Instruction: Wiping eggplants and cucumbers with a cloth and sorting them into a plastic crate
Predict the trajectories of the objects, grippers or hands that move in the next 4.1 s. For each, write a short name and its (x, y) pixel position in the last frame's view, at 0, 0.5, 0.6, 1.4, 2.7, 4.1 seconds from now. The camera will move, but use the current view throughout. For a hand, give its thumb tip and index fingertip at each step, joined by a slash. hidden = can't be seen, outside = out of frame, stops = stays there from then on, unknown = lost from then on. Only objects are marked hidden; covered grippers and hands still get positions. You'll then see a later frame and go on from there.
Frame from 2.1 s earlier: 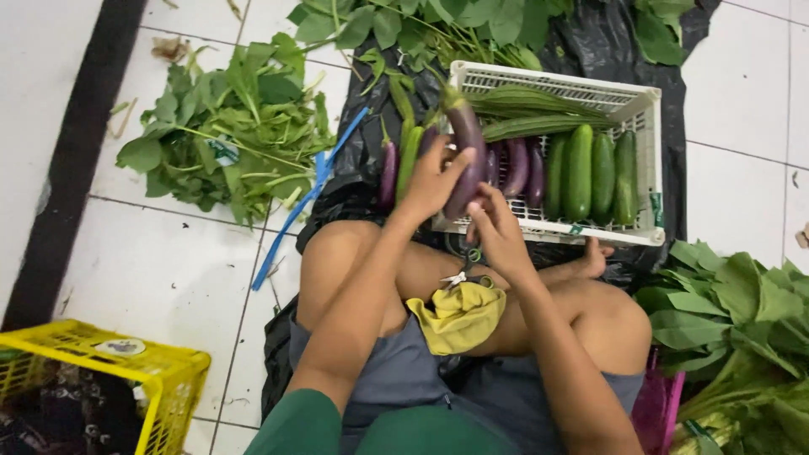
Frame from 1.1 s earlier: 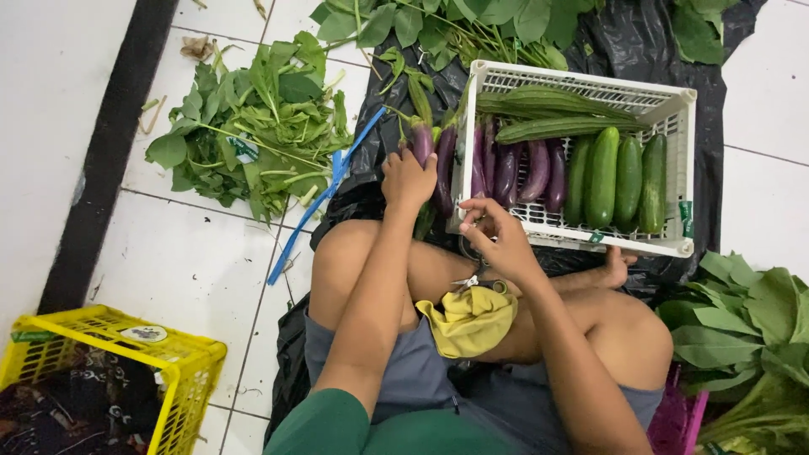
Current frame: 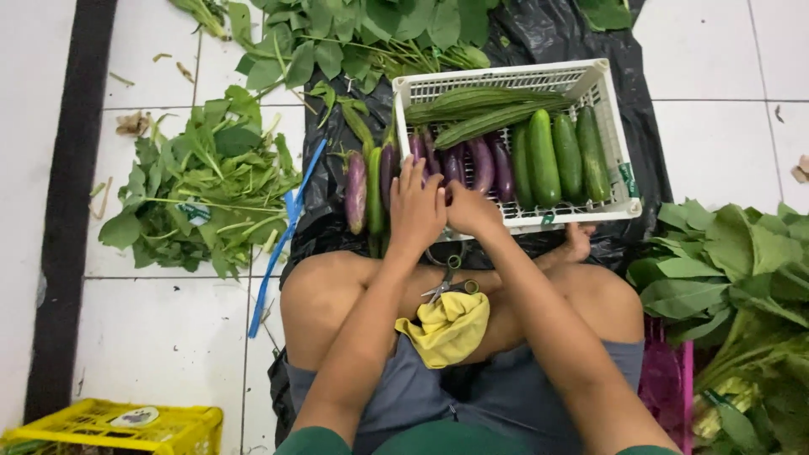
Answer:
long purple eggplant: (421, 162) (424, 173) (423, 169) (392, 180) (341, 188) (341, 188)
dark purple eggplant: (454, 166) (454, 166) (454, 166) (454, 166) (450, 166) (340, 168)
left hand: (440, 188)/(440, 180) (419, 164)/(427, 170) (410, 162)/(423, 171) (395, 165)/(379, 167) (457, 193)/(450, 194) (362, 170)/(343, 168)
right hand: (440, 211)/(451, 199) (427, 208)/(446, 199) (430, 194)/(445, 194) (414, 234)/(410, 209) (461, 194)/(472, 178) (383, 217)/(383, 208)

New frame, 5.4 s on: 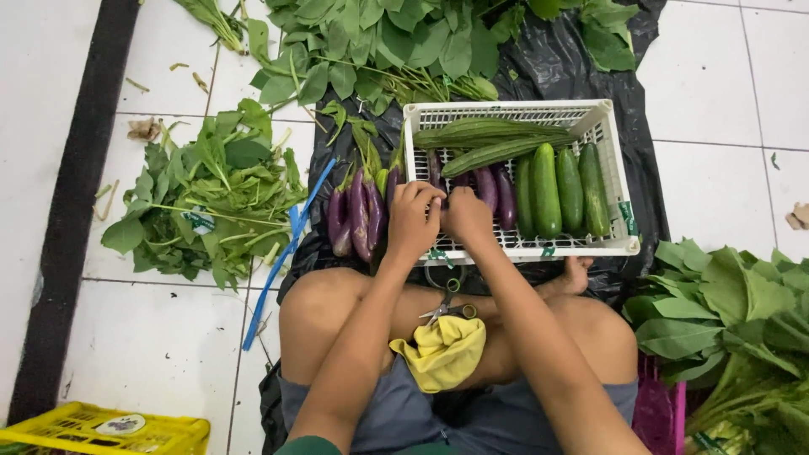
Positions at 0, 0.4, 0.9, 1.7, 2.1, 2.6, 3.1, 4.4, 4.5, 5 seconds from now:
slender purple eggplant: (436, 174) (438, 179) (448, 185) (392, 184) (386, 186) (410, 182) stops
ridged green gourd: (497, 153) (497, 153) (497, 153) (497, 153) (497, 153) (497, 153) (497, 153) (447, 222) (396, 200) (392, 207)
left hand: (435, 198)/(445, 200) (433, 195)/(441, 196) (428, 196)/(434, 197) (391, 191)/(391, 196) (389, 198)/(370, 192) (437, 191)/(435, 187) (492, 219)/(483, 208) (469, 204)/(456, 168) (451, 203)/(441, 185) (392, 197)/(385, 224)
right hand: (446, 213)/(458, 203) (444, 222)/(457, 198) (448, 201)/(459, 200) (412, 255)/(410, 254) (409, 252)/(406, 254) (489, 225)/(487, 218) (501, 205)/(504, 171) (454, 287)/(464, 250) (461, 258)/(476, 228) (403, 261)/(402, 220)

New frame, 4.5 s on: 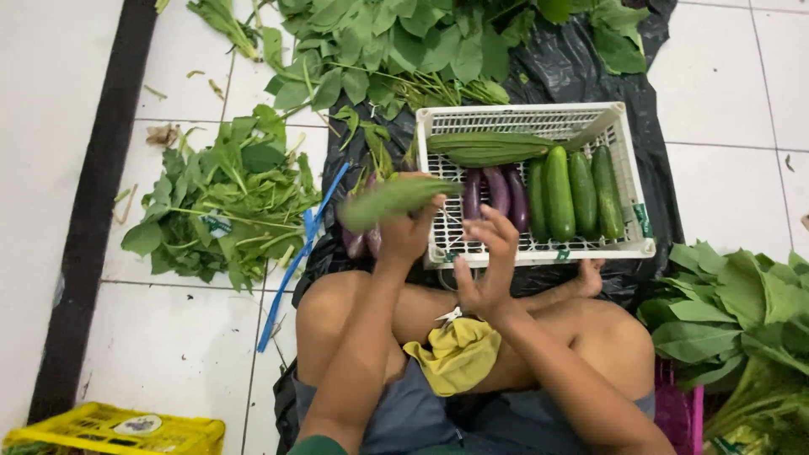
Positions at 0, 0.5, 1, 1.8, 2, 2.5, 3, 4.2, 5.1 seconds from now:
ridged green gourd: (394, 200) (393, 207) (395, 213) (421, 252) stops
large light green cucumber: (559, 193) (559, 193) (559, 193) (559, 193) (556, 178) (535, 178) (439, 221) (413, 205) (415, 205)
left hand: (446, 202)/(436, 184) (390, 197)/(383, 223) (399, 201)/(381, 232) (539, 266)/(531, 248) (529, 274)/(521, 247) (578, 245)/(556, 218) (462, 204)/(425, 190) (414, 181)/(393, 174) (430, 173)/(408, 160)
right hand: (456, 256)/(470, 226) (400, 260)/(400, 219) (409, 245)/(398, 236) (564, 216)/(584, 205) (553, 210)/(587, 191) (541, 185)/(539, 190) (455, 243)/(451, 213) (430, 256)/(434, 210) (470, 250)/(465, 215)

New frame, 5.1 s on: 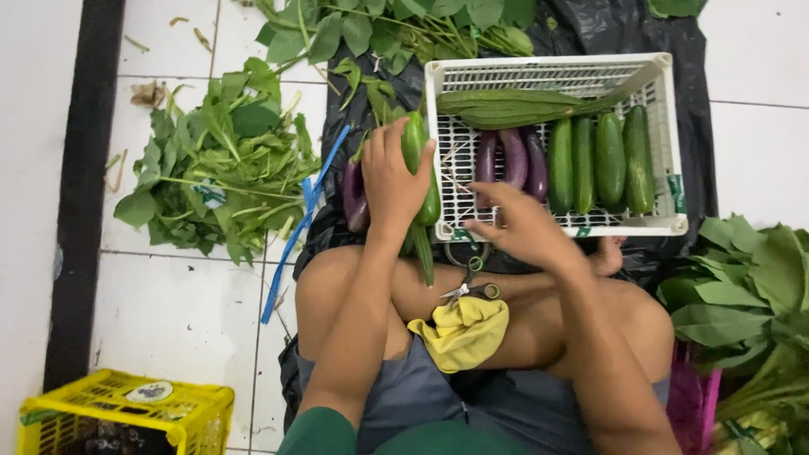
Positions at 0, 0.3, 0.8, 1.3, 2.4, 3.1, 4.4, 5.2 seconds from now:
large light green cucumber: (420, 168) (404, 147) stops
green cucumber: (611, 161) (611, 161) (629, 128) (600, 114) (292, 135) (299, 149) (304, 162) (304, 162)
dark green cucumber: (638, 159) (638, 159) (643, 128) (622, 142) (323, 156) (329, 164) stops
bunch of three cucumbers: (580, 164) (580, 164) (580, 164) (580, 164) (580, 164) (580, 164) (580, 164) (595, 138)
left hand: (429, 137)/(406, 121) (560, 206)/(550, 177) (644, 160)/(615, 140) (618, 129)/(594, 132) (321, 159)/(285, 144) (325, 157)/(309, 159) (418, 153)/(418, 148) (588, 143)/(570, 117)
right hand: (474, 224)/(470, 185) (628, 183)/(645, 165) (637, 162)/(666, 155) (621, 167)/(628, 168) (400, 209)/(392, 193) (329, 238)/(317, 221) (484, 192)/(478, 171) (598, 140)/(634, 139)

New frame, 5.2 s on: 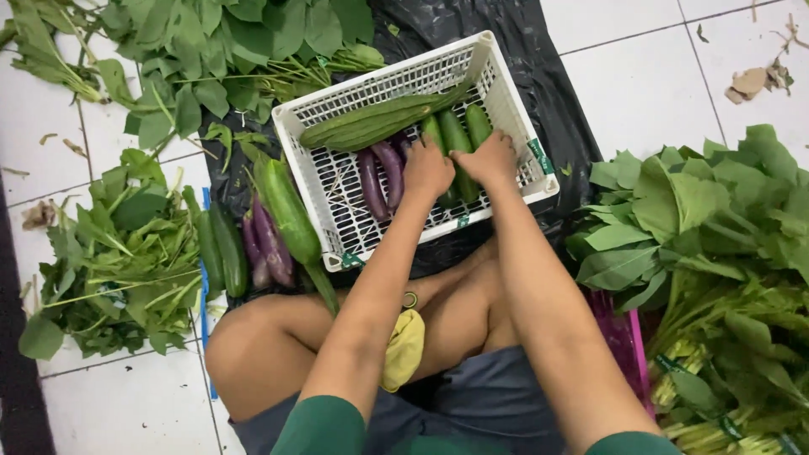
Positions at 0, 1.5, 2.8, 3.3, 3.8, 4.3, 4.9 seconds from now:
bunch of three cucumbers: (456, 149) (272, 264) (204, 227) (220, 219) (214, 233) (211, 242) (211, 242)
left hand: (444, 159)/(423, 139) (208, 286)/(258, 254) (164, 226)/(158, 225) (162, 231)/(147, 231) (159, 239)/(134, 236) (341, 188)/(332, 171) (355, 157)/(329, 122)
right hand: (455, 152)/(493, 138) (236, 342)/(235, 299) (150, 297)/(161, 277) (151, 329)/(153, 310) (338, 221)/(336, 207) (387, 186)/(395, 173) (382, 177)/(389, 166)

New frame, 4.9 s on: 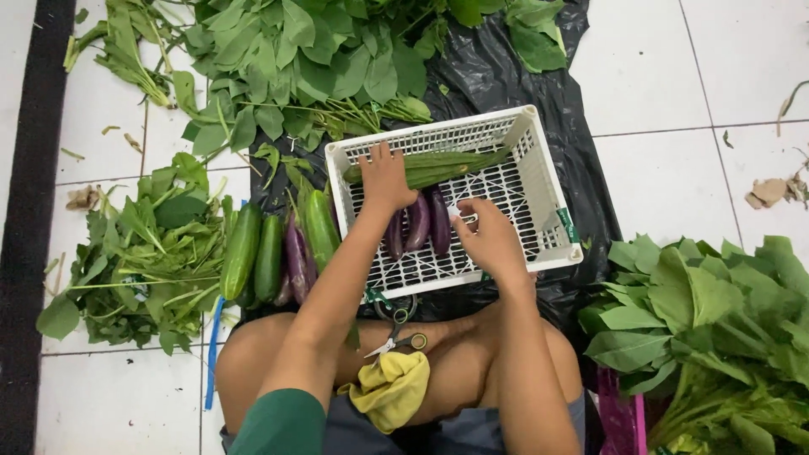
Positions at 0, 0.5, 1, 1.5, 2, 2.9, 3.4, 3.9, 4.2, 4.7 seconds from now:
pair of purple eggplants: (407, 225) (407, 225) (407, 225) (407, 225) (407, 225) (416, 206) (423, 223) (381, 216) (288, 232) (287, 251)
dark purple eggplant: (439, 221) (439, 221) (439, 221) (439, 221) (439, 221) (447, 202) (447, 226) (432, 219) (394, 244) (333, 251)
pair of ridged green gourds: (427, 167) (434, 182) (398, 130) (265, 214) (288, 221) (299, 225) stops
left hand: (413, 192)/(395, 155) (431, 210)/(410, 171) (411, 194)/(377, 165) (281, 237)/(243, 235) (274, 254)/(261, 244) (418, 226)/(396, 205) (434, 229)/(416, 214) (403, 221)/(387, 212) (296, 227)/(285, 195) (285, 249)/(261, 234)
right hand: (455, 220)/(460, 209) (445, 226)/(450, 217) (440, 227)/(445, 218) (340, 283)/(334, 274) (374, 248)/(373, 243) (429, 220)/(458, 208) (431, 213)/(454, 216) (425, 210)/(418, 207) (393, 241)/(378, 223) (317, 264)/(330, 256)

